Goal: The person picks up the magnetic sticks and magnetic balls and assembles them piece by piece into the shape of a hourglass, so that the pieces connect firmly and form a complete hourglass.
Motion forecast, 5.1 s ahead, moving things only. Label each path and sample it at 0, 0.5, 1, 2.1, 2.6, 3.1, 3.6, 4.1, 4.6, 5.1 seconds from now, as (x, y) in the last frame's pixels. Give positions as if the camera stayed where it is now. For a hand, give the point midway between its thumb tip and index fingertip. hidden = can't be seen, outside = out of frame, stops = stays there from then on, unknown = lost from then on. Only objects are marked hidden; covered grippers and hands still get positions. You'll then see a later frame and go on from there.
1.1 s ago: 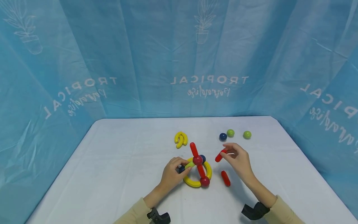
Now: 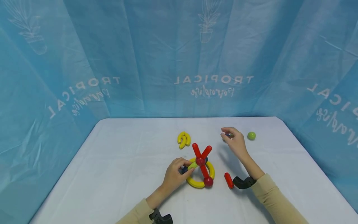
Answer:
dark blue magnetic ball: hidden (225, 140) (216, 135) (192, 142) (192, 142) (191, 143) (189, 144) stops
green magnetic ball: (235, 133) (235, 133) (235, 133) (235, 133) (234, 135) (234, 136) (218, 138) (212, 143) stops
left hand: (189, 166) (189, 166) (190, 166) (185, 149) (189, 142) (188, 145) stops
right hand: (217, 132) (218, 139) (209, 134) (187, 141) (211, 127) (226, 134) (211, 135) (205, 141) (204, 134) (185, 142)

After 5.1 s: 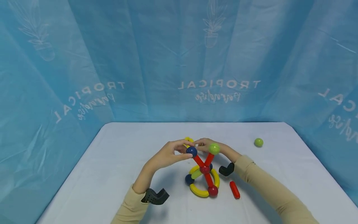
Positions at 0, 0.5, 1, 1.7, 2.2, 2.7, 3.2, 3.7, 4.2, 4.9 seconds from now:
red magnetic stick: (235, 190) (235, 190) (235, 190) (235, 190) (235, 190) (235, 190) (234, 190) (230, 174) (210, 164) (210, 165)
dark blue magnetic ball: (192, 152) (191, 152) (192, 151) (190, 152) (191, 155) (192, 158) stops
green magnetic ball: (214, 149) (214, 149) (214, 149) (214, 149) (214, 146) (209, 143) stops
curved yellow magnetic stick: hidden (207, 146) (212, 129) (201, 138) (199, 143) (196, 144) stops
right hand: (189, 147) (210, 146) (208, 131) (201, 139) (196, 141) (200, 137) (227, 181) (224, 169) (207, 161) (244, 133)

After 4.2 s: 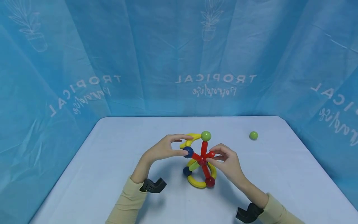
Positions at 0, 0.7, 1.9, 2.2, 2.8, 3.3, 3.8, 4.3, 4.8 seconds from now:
green magnetic ball: (253, 136) (253, 136) (219, 145) (214, 151) stops
right hand: (205, 154) (240, 127) (214, 143) (207, 150) (206, 152) (205, 137) (189, 137) (201, 141) (216, 135)

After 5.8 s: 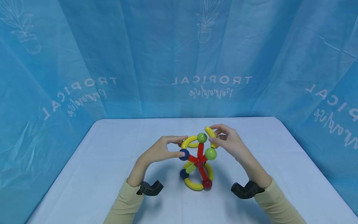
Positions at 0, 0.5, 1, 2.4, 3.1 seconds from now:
curved yellow magnetic stick: (193, 146) (193, 146) (193, 146) (214, 130) (199, 162)
right hand: (205, 133) (206, 139) (204, 138) (212, 131) (198, 163)

